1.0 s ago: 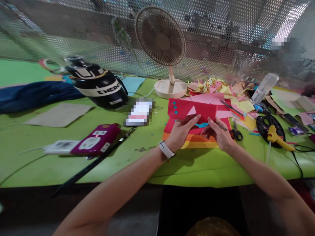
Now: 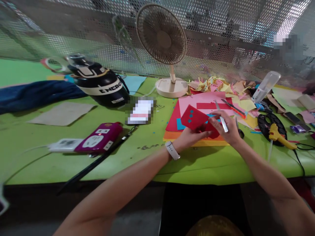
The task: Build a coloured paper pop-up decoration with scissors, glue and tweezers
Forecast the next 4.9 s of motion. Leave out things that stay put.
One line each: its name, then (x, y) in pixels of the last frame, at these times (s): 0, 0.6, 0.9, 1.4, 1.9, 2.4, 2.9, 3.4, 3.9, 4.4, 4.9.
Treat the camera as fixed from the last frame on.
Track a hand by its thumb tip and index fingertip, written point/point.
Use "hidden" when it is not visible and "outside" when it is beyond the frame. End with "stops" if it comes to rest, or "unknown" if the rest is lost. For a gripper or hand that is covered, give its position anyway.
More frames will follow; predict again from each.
red paper cutout with blue diamonds: (200, 121) (204, 119) (203, 121) (205, 120) (207, 119) (207, 118) (206, 119) (204, 119) (194, 109) (184, 106) (182, 105)
yellow hot glue gun: (278, 136) (278, 136) (278, 136) (278, 136) (278, 136) (278, 136) (278, 136) (278, 136) (278, 136) (278, 136) (274, 128)
left hand: (213, 133)/(210, 129) (203, 117)/(202, 116) (202, 117)/(203, 117) (203, 119)/(203, 118) (203, 119)/(203, 117) (201, 119)/(201, 117) (200, 117)/(200, 117) (213, 133)/(209, 133) (199, 116)/(196, 114) (195, 112)/(190, 112) (195, 111)/(192, 111)
right hand: (210, 119)/(212, 117) (209, 120)/(210, 125) (207, 122)/(209, 127) (209, 119)/(212, 125) (212, 116)/(215, 124) (211, 118)/(214, 124) (210, 118)/(214, 125) (212, 117)/(213, 122) (224, 119)/(219, 117) (231, 112)/(226, 101) (265, 124)/(261, 118)

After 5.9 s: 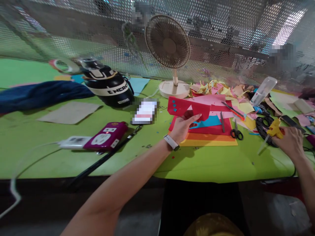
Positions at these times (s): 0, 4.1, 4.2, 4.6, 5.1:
red paper cutout with blue diamonds: (190, 108) (190, 111) (188, 111) (184, 107) (182, 107)
yellow hot glue gun: (275, 129) (228, 122) (237, 113) (266, 128) (268, 133)
left hand: (201, 115)/(198, 115) (202, 118)/(198, 117) (201, 116)/(198, 117) (198, 112)/(193, 112) (196, 111)/(191, 111)
right hand: (273, 135)/(277, 128) (216, 129)/(222, 129) (225, 122)/(231, 121) (260, 134)/(268, 121) (262, 129)/(260, 123)

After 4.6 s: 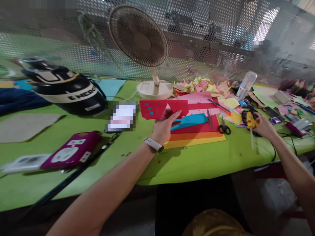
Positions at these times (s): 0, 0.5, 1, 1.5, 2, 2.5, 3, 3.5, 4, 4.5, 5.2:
red paper cutout with blue diamonds: (165, 108) (164, 108) (160, 107) (160, 106) (163, 106) (165, 106) (158, 105) (162, 106) (149, 99) (114, 92) (148, 98)
metal tweezers: (210, 119) (210, 119) (211, 116) (217, 104) (209, 125) (196, 128) (207, 131) (202, 137) (224, 147) (256, 157) (201, 121)
left hand: (181, 111)/(177, 111) (180, 110)/(175, 111) (176, 108)/(172, 109) (174, 107)/(171, 109) (174, 107)/(173, 107) (177, 108)/(175, 110) (171, 105)/(170, 105) (173, 106)/(171, 107) (158, 98)/(159, 100) (117, 90)/(125, 93) (157, 99)/(157, 100)
right hand: (246, 126)/(253, 114) (247, 121)/(246, 116) (213, 121)/(215, 123) (218, 105)/(218, 104) (198, 113)/(201, 116) (179, 116)/(187, 119) (203, 116)/(197, 123) (194, 116)/(194, 131) (198, 139)/(209, 148) (231, 148)/(236, 156) (193, 116)/(200, 124)

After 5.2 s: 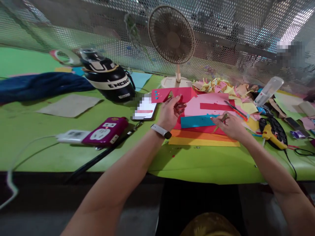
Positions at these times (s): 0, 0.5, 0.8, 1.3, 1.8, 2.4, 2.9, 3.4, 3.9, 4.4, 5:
red paper cutout with blue diamonds: (172, 94) (174, 96) (176, 96) (178, 97) (185, 105) (185, 105) (185, 105) (185, 105) (186, 105) (185, 103) (192, 106)
metal tweezers: (220, 124) (228, 122) (219, 124) (224, 110) (220, 111) (217, 113) (217, 112) (217, 113) (217, 113) (219, 112) (226, 108)
tiny blue paper diamond: hidden hidden hidden hidden hidden hidden hidden hidden hidden (201, 115) (203, 106)
left hand: (180, 96)/(179, 97) (184, 98)/(183, 98) (184, 99)/(184, 99) (187, 101)/(185, 101) (192, 107)/(191, 107) (193, 109)/(191, 109) (193, 109)/(191, 109) (192, 109)/(191, 109) (192, 109)/(191, 109) (192, 108)/(190, 108) (204, 114)/(201, 111)
right hand: (211, 117)/(216, 126) (213, 124)/(212, 125) (212, 127)/(214, 129) (216, 110)/(216, 111) (213, 110)/(215, 110) (210, 112)/(212, 111) (210, 111)/(213, 111) (210, 112)/(213, 111) (210, 112)/(213, 112) (213, 110)/(217, 108) (221, 103)/(226, 103)

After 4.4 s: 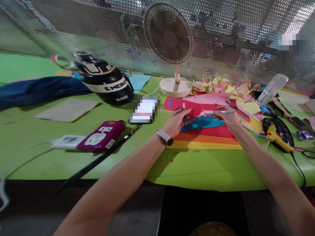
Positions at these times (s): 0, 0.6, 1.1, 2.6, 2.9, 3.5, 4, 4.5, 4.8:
red paper cutout with blue diamonds: (184, 104) (191, 107) (193, 107) (192, 107) (192, 106) (197, 110) (201, 113) (180, 104) (185, 107)
metal tweezers: (220, 113) (227, 108) (228, 109) (227, 110) (227, 109) (238, 106) (225, 117) (239, 107) (224, 114)
tiny blue paper diamond: (201, 116) (203, 107) (202, 108) (202, 108) (202, 108) (206, 111) (196, 105) (186, 99) (192, 103)
left hand: (192, 109)/(189, 109) (204, 115)/(201, 113) (204, 117)/(202, 113) (203, 118)/(202, 111) (203, 118)/(202, 111) (206, 120)/(206, 115) (211, 127)/(212, 123) (191, 107)/(186, 108) (195, 111)/(189, 110)
right hand: (213, 111)/(218, 109) (222, 104)/(227, 103) (221, 104)/(227, 104) (221, 107)/(228, 106) (222, 106)/(227, 106) (231, 100)/(226, 100) (210, 115)/(211, 112) (228, 98)/(220, 104) (216, 109)/(217, 114)

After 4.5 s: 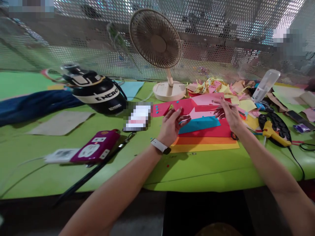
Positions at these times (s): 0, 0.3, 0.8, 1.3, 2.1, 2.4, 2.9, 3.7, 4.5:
red paper cutout with blue diamonds: (172, 108) (178, 110) (178, 110) (178, 110) (176, 108) (176, 108) (179, 108) (184, 109) (185, 110)
metal tweezers: (230, 106) (217, 113) (216, 113) (217, 111) (217, 126) (217, 126) (217, 126) hidden hidden
yellow hot glue gun: (273, 134) (273, 134) (273, 134) (273, 134) (271, 132) (270, 131) (275, 117) (212, 118) (213, 119)
tiny blue paper diamond: (178, 102) (184, 106) (184, 106) (185, 106) (183, 104) (184, 104) (187, 104) (194, 108) (195, 107)
left hand: (183, 109)/(179, 111) (188, 113)/(182, 113) (188, 113)/(184, 113) (188, 113)/(183, 113) (187, 111)/(182, 111) (188, 112)/(183, 112) (191, 113)/(189, 111) (199, 121)/(195, 115) (199, 122)/(196, 116)
right hand: (219, 97)/(213, 104) (209, 109)/(211, 114) (209, 112)/(213, 111) (211, 109)/(213, 108) (273, 138)/(272, 133) (269, 137)/(271, 132) (263, 120)/(262, 120) (207, 125)/(208, 120) (207, 125)/(208, 123)

